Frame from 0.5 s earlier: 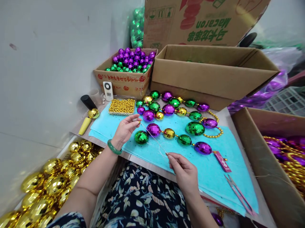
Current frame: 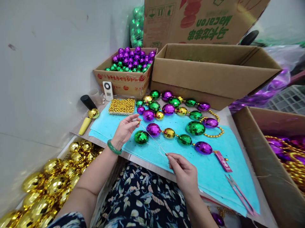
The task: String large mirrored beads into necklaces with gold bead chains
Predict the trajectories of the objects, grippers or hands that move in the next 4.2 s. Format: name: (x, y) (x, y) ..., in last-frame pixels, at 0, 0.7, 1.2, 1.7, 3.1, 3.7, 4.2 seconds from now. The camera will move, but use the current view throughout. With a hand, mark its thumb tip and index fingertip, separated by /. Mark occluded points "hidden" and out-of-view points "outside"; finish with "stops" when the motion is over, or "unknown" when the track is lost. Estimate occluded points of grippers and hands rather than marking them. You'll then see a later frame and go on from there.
large gold mirrored bead: (94, 113) (94, 111) (100, 111) (106, 107) (132, 129) (141, 136) (147, 141)
long threaded beading needle: (153, 139) (157, 142) (157, 144) (150, 139) (152, 149) (157, 152) (159, 154)
small gold spacer bead: (139, 125) (165, 153) (165, 153) (158, 148) (164, 162) (163, 159) (163, 159)
left hand: (138, 122)/(139, 115) (100, 112)/(91, 108) (101, 113)/(95, 107) (108, 114)/(106, 104) (125, 126)/(134, 123) (140, 143)/(137, 126) (149, 155)/(144, 130)
right hand: (168, 157)/(166, 156) (166, 156)/(165, 155) (167, 157)/(164, 156) (160, 150)/(158, 150) (168, 167)/(164, 165) (167, 165)/(164, 163) (165, 162)/(162, 160)

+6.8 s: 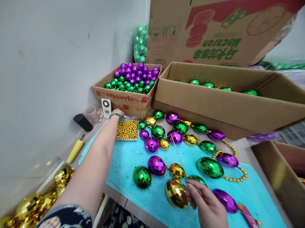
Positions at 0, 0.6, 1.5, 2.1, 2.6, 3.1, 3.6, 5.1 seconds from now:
large gold mirrored bead: (176, 193) (176, 193) (176, 193) (176, 193) (176, 193) (163, 191) hidden (155, 212)
large green mirrored bead: (210, 167) (210, 167) (210, 167) (210, 167) (210, 167) (210, 167) (210, 167) (156, 173)
long threaded beading needle: (178, 156) (173, 182) (197, 218) (197, 217) outside outside outside outside
small gold spacer bead: hidden (160, 157) (182, 184) (182, 183) outside outside outside outside
left hand: (126, 114)/(122, 113) (160, 159)/(162, 154) (181, 186)/(186, 181) (181, 186)/(186, 182) outside/(203, 205) (170, 219)/(180, 198) (200, 194)/(198, 168) (152, 179)/(156, 166)
right hand: (187, 184)/(185, 182) (193, 226)/(186, 214) outside outside outside outside outside outside

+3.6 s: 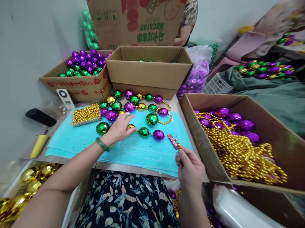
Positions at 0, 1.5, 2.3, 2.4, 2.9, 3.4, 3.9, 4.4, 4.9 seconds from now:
large green mirrored bead: (152, 119) (110, 129) (101, 126) (101, 126) (104, 128) (104, 128) (104, 127) (117, 135) (120, 139)
long threaded beading needle: (177, 133) (132, 147) (131, 146) (131, 146) (125, 146) (126, 147) (127, 148) (133, 150) (135, 151)
small gold spacer bead: (179, 145) (143, 160) (145, 158) (144, 160) (140, 160) (141, 161) (142, 162) (138, 156) (140, 156)
left hand: (136, 129)/(136, 116) (100, 129)/(107, 123) (90, 126)/(98, 119) (89, 123)/(99, 119) (92, 123)/(107, 121) (93, 123)/(107, 121) (92, 125)/(103, 120) (111, 144)/(113, 123) (118, 153)/(116, 127)
right hand: (180, 149)/(179, 147) (145, 164)/(144, 163) (148, 162)/(146, 161) (147, 163)/(146, 162) (143, 164)/(140, 163) (144, 164)/(141, 164) (146, 165)/(143, 165) (141, 159)/(139, 158) (142, 159)/(140, 159)

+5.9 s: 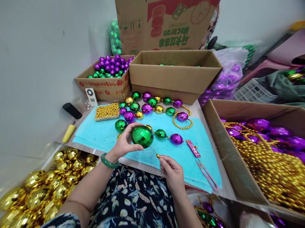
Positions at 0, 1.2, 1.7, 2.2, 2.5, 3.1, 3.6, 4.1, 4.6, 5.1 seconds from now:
large green mirrored bead: (142, 137) (140, 132) (133, 128) (129, 131) (129, 134) (130, 137) (116, 139) (107, 140) (105, 140) (104, 135)
long threaded beading needle: (154, 151) (151, 149) (150, 147) (144, 146) (136, 148) (127, 152) (106, 151) (92, 148) (92, 144) (108, 140)
left hand: (144, 149)/(141, 124) (137, 132)/(141, 125) (130, 126)/(134, 125) (123, 127)/(130, 128) (121, 129)/(134, 133) (121, 131)/(133, 136) (106, 134)/(117, 139) (97, 136)/(108, 140) (96, 136)/(103, 140) (95, 133)/(100, 130)
right hand: (160, 159)/(158, 158) (157, 158)/(154, 154) (157, 157)/(159, 161) (153, 155)/(151, 154) (141, 153)/(137, 152) (129, 158)/(128, 163) (110, 159)/(104, 157) (96, 157)/(89, 153) (94, 147)/(91, 146) (108, 141)/(107, 144)

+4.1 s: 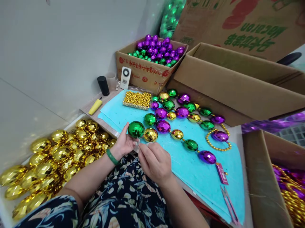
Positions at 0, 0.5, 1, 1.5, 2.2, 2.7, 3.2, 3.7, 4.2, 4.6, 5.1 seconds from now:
large green mirrored bead: (136, 130) (133, 129) (138, 125) (170, 145) (174, 158) (163, 146) (152, 136) stops
long threaded beading needle: (138, 139) (135, 133) (145, 133) (181, 129) (263, 159) outside (271, 158) (214, 159) (185, 156) (182, 155) (180, 154)
left hand: (129, 123)/(140, 131) (126, 121)/(135, 129) (133, 120)/(135, 117) (182, 134)/(184, 136) (179, 168)/(185, 161) (161, 148)/(168, 140) (142, 102)/(143, 101) (147, 98)/(147, 99) (149, 96)/(148, 98) (145, 97)/(145, 99) (144, 97)/(143, 99)
right hand: (140, 150)/(136, 144) (137, 137)/(135, 135) (145, 134)/(142, 136) (183, 149)/(183, 141) (296, 199)/(288, 195) (289, 197)/(298, 207) (247, 177)/(249, 179) (212, 166)/(209, 165) (187, 161)/(182, 160) (186, 159)/(181, 158) (184, 157)/(179, 157)

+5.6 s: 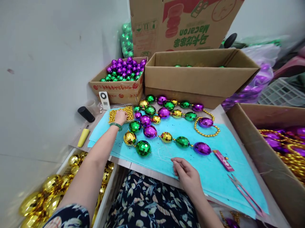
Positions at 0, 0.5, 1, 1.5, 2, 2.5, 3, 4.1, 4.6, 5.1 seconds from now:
large purple mirrored bead: (145, 120) (145, 120) (145, 120) (147, 119) (150, 117) (153, 124) (161, 137) (177, 163) (185, 163) (155, 144)
long threaded beading needle: (170, 158) (157, 143) (156, 142) (168, 142) (178, 149) (174, 153) (174, 158) (188, 141) (211, 139) (234, 138)
small gold spacer bead: hidden (144, 125) (144, 125) (176, 156) (184, 160) (181, 165) (179, 165) hidden hidden hidden
left hand: (127, 116)/(128, 116) (143, 124)/(145, 122) (144, 126)/(144, 123) (151, 121)/(149, 116) (153, 125)/(151, 110) (156, 132)/(154, 116) (158, 141)/(172, 138) (192, 135)/(194, 134) (187, 173)/(191, 163) (156, 157)/(163, 150)
right hand: (173, 160)/(171, 161) (171, 162)/(167, 162) (171, 163)/(167, 163) (178, 159)/(175, 158) (187, 165)/(182, 163) (186, 171)/(181, 170) (182, 171)/(177, 170) (189, 159)/(186, 157) (278, 176)/(277, 178) unknown

